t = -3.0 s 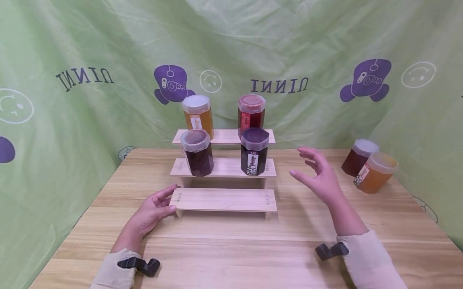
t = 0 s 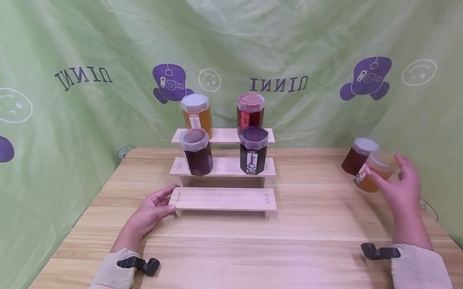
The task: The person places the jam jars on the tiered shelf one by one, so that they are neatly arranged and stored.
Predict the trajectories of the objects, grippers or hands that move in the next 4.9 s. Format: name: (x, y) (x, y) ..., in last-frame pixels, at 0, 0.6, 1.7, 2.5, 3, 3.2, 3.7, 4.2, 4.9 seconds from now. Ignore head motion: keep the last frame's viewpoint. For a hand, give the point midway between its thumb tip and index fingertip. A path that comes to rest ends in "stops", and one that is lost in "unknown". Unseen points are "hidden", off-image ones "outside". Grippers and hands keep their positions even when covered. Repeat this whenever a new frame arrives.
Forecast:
orange jam jar: (375, 172) (375, 172) (374, 175) (364, 177) (357, 177) (353, 177) (345, 175) (339, 175) (329, 176)
right hand: (387, 162) (390, 160) (383, 164) (374, 165) (367, 165) (362, 165) (353, 165) (348, 166) (336, 167)

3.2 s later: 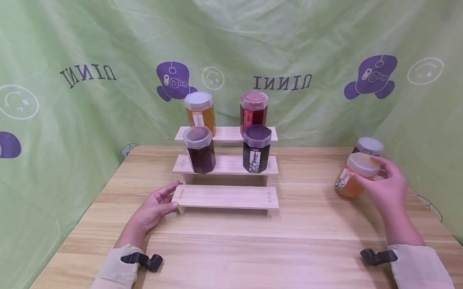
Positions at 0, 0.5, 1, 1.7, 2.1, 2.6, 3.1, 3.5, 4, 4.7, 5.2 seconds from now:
orange jam jar: (357, 176) (349, 174) (343, 174) (332, 175) (326, 176) (319, 177) (309, 179) (298, 183) (281, 186) (260, 189) (249, 190)
right hand: (366, 165) (357, 164) (352, 165) (340, 167) (333, 168) (326, 170) (315, 173) (303, 175) (285, 179) (261, 183) (250, 185)

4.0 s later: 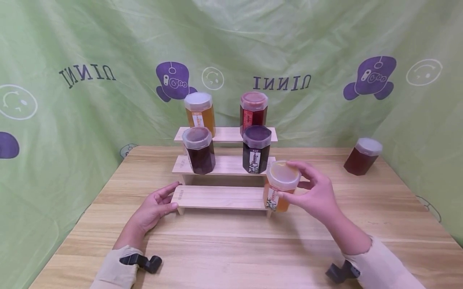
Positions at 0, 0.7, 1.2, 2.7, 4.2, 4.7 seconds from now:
orange jam jar: (281, 186) (260, 190) (249, 191) (216, 188) (201, 183) (200, 183)
right hand: (284, 180) (261, 184) (249, 185) (213, 182) (200, 178) (202, 177)

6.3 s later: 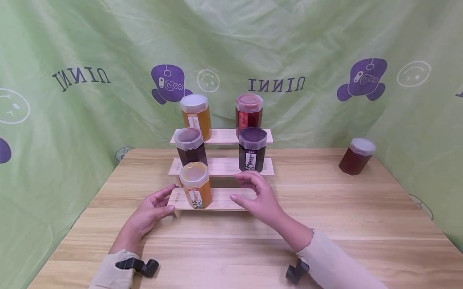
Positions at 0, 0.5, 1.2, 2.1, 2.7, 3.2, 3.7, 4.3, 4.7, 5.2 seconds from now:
right hand: (233, 188) (253, 183) (275, 173) (298, 163) (314, 158) (329, 155) (343, 153) (360, 152) (366, 153) (369, 152)

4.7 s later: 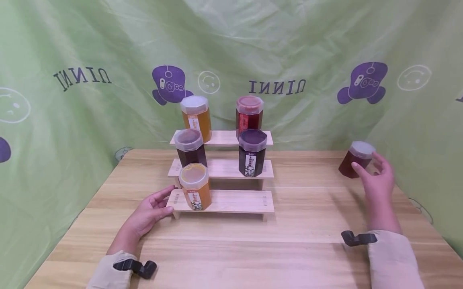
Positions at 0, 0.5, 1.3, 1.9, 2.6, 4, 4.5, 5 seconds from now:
dark red jam jar with pale lid: (357, 159) (357, 159) (357, 159) (354, 161) (351, 166) (333, 171) (328, 171) (325, 173)
right hand: (366, 156) (369, 155) (366, 150) (363, 151) (360, 155) (340, 160) (336, 161) (332, 162)

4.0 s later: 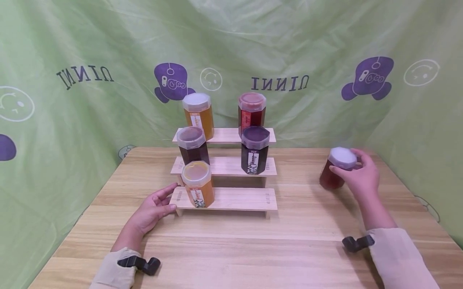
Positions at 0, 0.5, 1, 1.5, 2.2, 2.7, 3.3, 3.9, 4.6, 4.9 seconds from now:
dark red jam jar with pale lid: (337, 169) (332, 169) (329, 171) (326, 172) (322, 174) (315, 176) (305, 180) (294, 185) (281, 189) (276, 191)
right hand: (344, 157) (340, 158) (336, 159) (333, 161) (327, 163) (319, 165) (309, 171) (296, 177) (283, 181) (277, 183)

